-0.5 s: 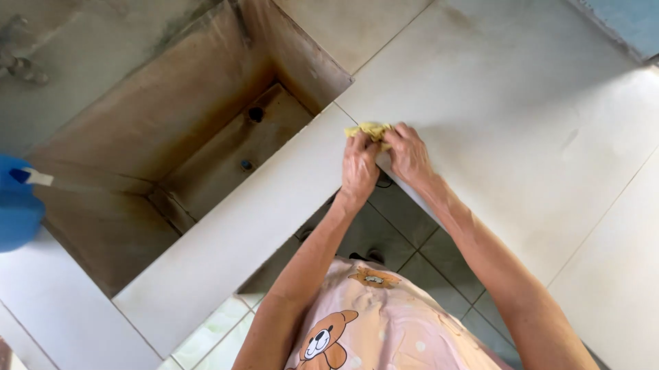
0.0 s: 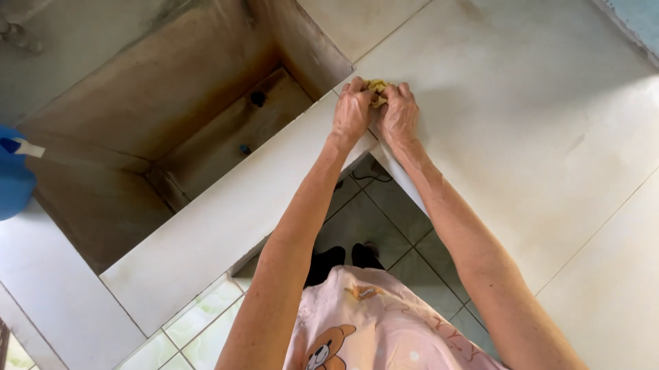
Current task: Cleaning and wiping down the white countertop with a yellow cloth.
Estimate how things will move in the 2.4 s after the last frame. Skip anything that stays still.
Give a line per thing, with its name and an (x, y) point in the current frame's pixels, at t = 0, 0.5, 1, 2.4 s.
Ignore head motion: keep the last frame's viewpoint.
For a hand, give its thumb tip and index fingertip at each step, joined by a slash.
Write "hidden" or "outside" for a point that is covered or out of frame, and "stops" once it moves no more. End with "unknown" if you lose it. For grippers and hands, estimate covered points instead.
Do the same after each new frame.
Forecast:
yellow cloth: (377, 92) (340, 154) (351, 141) (242, 165)
left hand: (368, 106)/(374, 94) (334, 175)/(342, 163) (345, 165)/(350, 153) (234, 186)/(245, 176)
right hand: (390, 105)/(384, 93) (356, 177)/(351, 165) (364, 166)/(361, 153) (262, 183)/(251, 167)

